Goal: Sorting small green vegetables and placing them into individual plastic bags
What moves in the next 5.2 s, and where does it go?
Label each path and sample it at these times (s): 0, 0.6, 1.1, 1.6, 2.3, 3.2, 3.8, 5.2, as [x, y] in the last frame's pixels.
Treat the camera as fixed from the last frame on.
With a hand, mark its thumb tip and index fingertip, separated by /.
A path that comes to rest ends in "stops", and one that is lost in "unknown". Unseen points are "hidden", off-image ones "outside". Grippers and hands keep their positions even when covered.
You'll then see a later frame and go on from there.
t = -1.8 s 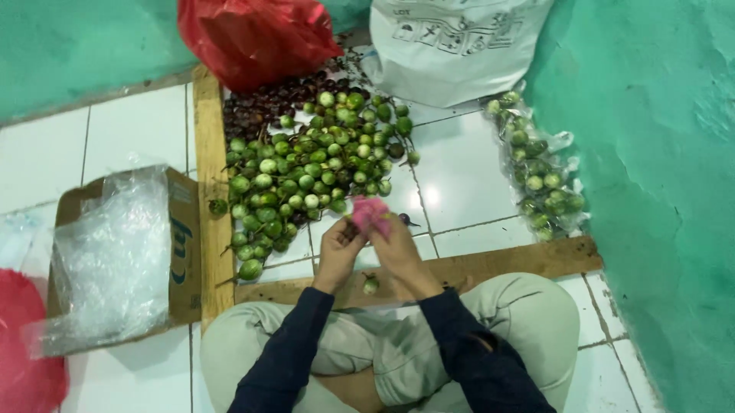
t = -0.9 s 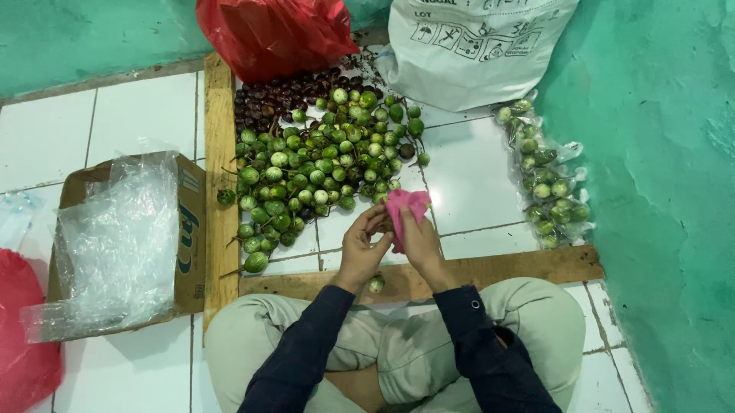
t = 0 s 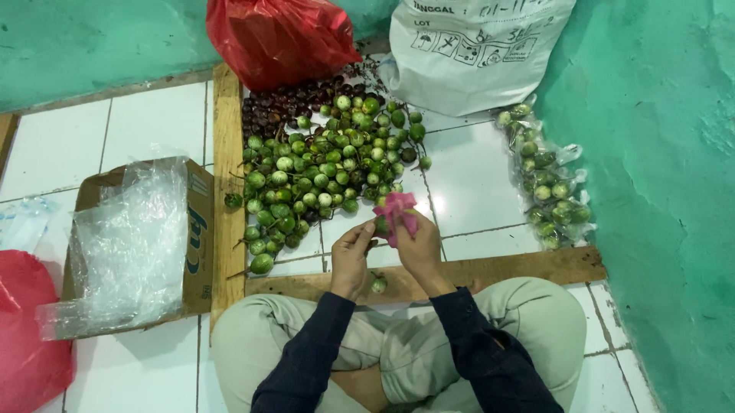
pink cloth: [397, 215] [385, 218] [396, 215] [378, 225] [408, 213] [422, 206] [426, 197] [365, 221]
small round green eggplant: [381, 225] [374, 232] [387, 243] [375, 248] [362, 255] [364, 288] stops
left hand: [372, 226]/[375, 221] [382, 235]/[377, 220] [393, 250]/[370, 219] [367, 232]/[369, 231] [363, 253]/[357, 250] [365, 283]/[356, 283] [358, 246]/[346, 243] [362, 218]/[369, 219]
right hand: [396, 216]/[395, 231] [382, 222]/[378, 219] [386, 225]/[388, 206] [371, 234]/[371, 226] [417, 204]/[409, 217] [410, 205]/[419, 206] [416, 205]/[423, 203] [365, 237]/[361, 203]

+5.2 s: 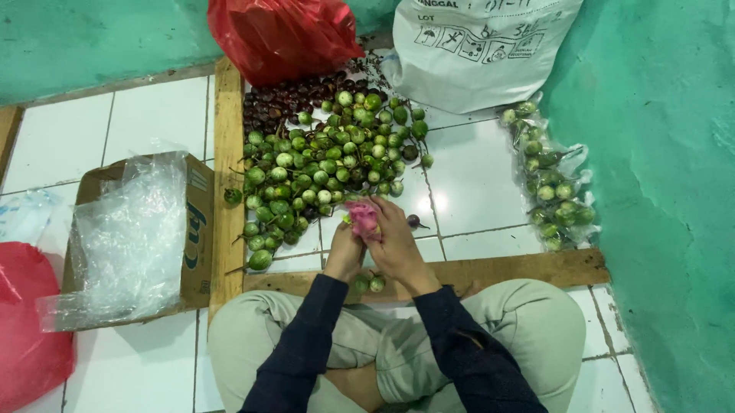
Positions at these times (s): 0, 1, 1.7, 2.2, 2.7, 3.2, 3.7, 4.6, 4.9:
pink cloth: [364, 218] [369, 223] [379, 223] [377, 216] [373, 223] [401, 217] [406, 220] [383, 227] [351, 230]
small round green eggplant: hidden [360, 223] [365, 221] [364, 223] [365, 229] [387, 262] [396, 276] [389, 281] [386, 283]
left hand: [362, 215]/[370, 215] [358, 226]/[358, 217] [356, 223]/[358, 226] [356, 220]/[359, 224] [359, 225]/[360, 229] [385, 256]/[381, 256] [389, 280]/[390, 259] [388, 273]/[379, 258] [336, 240]/[333, 240]
right hand: [364, 234]/[360, 200] [362, 225]/[362, 223] [384, 219]/[374, 223] [368, 217]/[360, 218] [369, 226]/[358, 215] [400, 211]/[397, 203] [405, 216]/[405, 208] [382, 220]/[388, 222] [380, 232]/[400, 219]

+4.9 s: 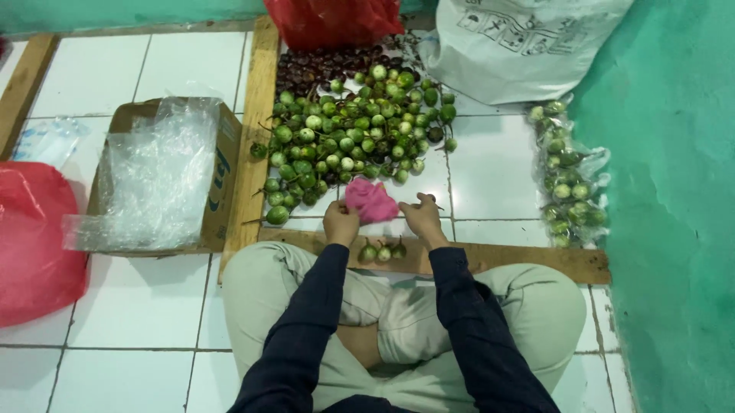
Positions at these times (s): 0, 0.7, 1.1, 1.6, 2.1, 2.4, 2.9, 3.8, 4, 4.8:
small clear plastic bag: hidden hidden hidden [181, 233] [195, 219] [215, 211] [304, 188] [367, 203] stops
left hand: [354, 207]/[350, 207] [311, 224]/[302, 216] [220, 236]/[212, 232] [180, 232]/[187, 240] [196, 231]/[198, 220] [191, 214]/[200, 202] [276, 224]/[279, 219] [368, 222]/[355, 173] [366, 214]/[365, 184] [359, 208]/[360, 220]
right hand: [398, 204]/[418, 196] [331, 224]/[328, 215] [230, 237]/[223, 230] [195, 253]/[188, 245] [208, 223]/[193, 197] [224, 208]/[213, 200] [342, 164]/[337, 160] [378, 216]/[374, 197] [376, 215]/[376, 194] [368, 212]/[367, 210]

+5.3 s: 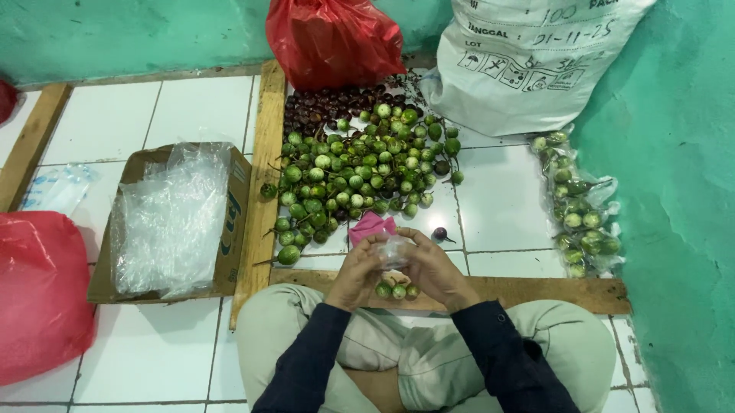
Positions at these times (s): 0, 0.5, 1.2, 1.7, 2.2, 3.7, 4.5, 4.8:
small round green eggplant: [399, 291] [399, 291] [399, 291] [399, 291] [399, 291] [400, 263] [403, 254] hidden
small round green eggplant: [411, 291] [411, 291] [408, 287] [402, 261] [400, 253] hidden [395, 282] [393, 275]
small clear plastic bag: [393, 250] [395, 229] [382, 238] [394, 247] [395, 251] [398, 251] [397, 260] [390, 262]
left hand: [387, 254]/[387, 236] [380, 253]/[383, 245] [365, 239]/[365, 238] [380, 248]/[381, 245] [388, 252]/[389, 250] [390, 252]/[390, 250] [392, 253]/[393, 254] [380, 247]/[381, 245]
right hand: [395, 245]/[396, 229] [407, 247]/[413, 225] [404, 300]/[403, 285] [402, 268]/[397, 254] [399, 256]/[402, 248] [397, 267]/[395, 267] [402, 261]/[412, 257] [388, 282]/[397, 279]

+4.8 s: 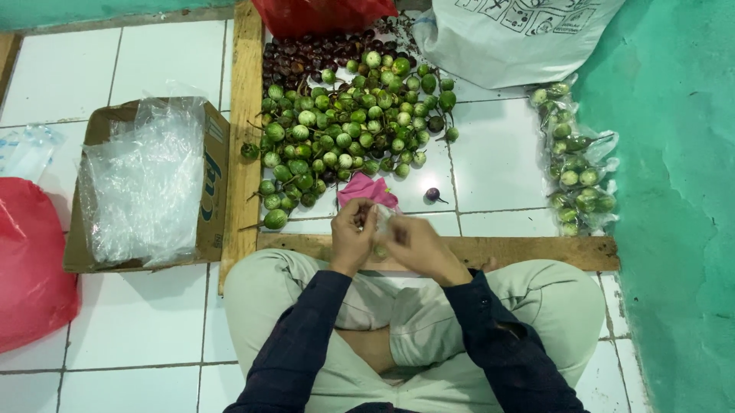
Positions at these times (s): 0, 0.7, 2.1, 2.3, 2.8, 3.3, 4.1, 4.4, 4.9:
small round green eggplant: [378, 252] [374, 256] hidden [395, 232] [402, 233] hidden hidden hidden hidden
small round green eggplant: [386, 237] [381, 222] hidden hidden hidden hidden hidden hidden hidden
small clear plastic bag: [384, 224] [381, 220] [391, 223] [393, 225] [394, 229] [394, 225] [436, 206] [423, 231] [418, 243]
left hand: [373, 208]/[374, 206] [366, 207]/[367, 205] [386, 229]/[387, 221] [382, 230]/[383, 224] [377, 232]/[379, 223] [376, 222]/[378, 210] [414, 231]/[423, 236] [406, 241]/[410, 243] [401, 246]/[404, 251]
right hand: [382, 244]/[391, 241] [369, 263]/[368, 255] [402, 222]/[397, 205] [407, 225]/[399, 215] [408, 243]/[396, 219] [395, 254]/[393, 204] [480, 184]/[480, 175] [429, 224]/[425, 204] [436, 220]/[427, 213]

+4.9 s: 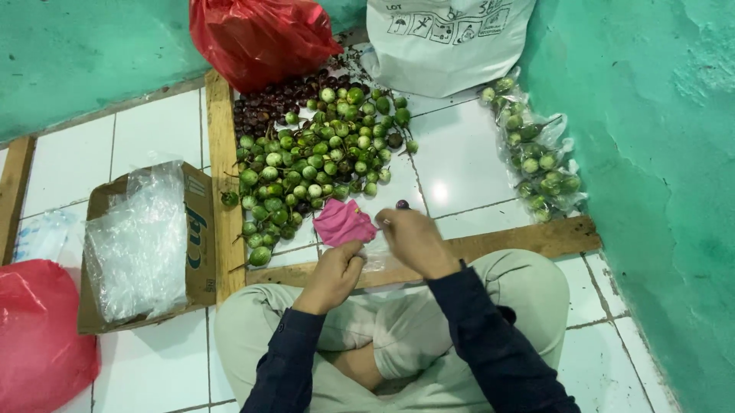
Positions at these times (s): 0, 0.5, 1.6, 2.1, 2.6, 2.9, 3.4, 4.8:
small round green eggplant: hidden hidden [370, 269] hidden hidden hidden hidden [478, 105]
small round green eggplant: hidden hidden [384, 263] hidden hidden hidden hidden [481, 120]
small round green eggplant: hidden hidden [371, 278] hidden hidden hidden hidden [495, 110]
small clear plastic bag: [373, 255] [358, 266] [373, 260] [362, 233] [368, 222] [364, 219] [368, 225] [485, 111]
left hand: [357, 260]/[363, 265] [365, 272]/[364, 269] [377, 238]/[382, 244] [348, 228]/[344, 219] [363, 220]/[367, 223] [361, 217]/[361, 228] [363, 214]/[368, 225] [474, 114]/[464, 116]
right hand: [386, 231]/[377, 226] [374, 259]/[375, 267] [379, 239]/[366, 237] [357, 242]/[349, 216] [375, 222]/[368, 208] [373, 219]/[369, 217] [371, 223]/[373, 228] [478, 120]/[505, 121]

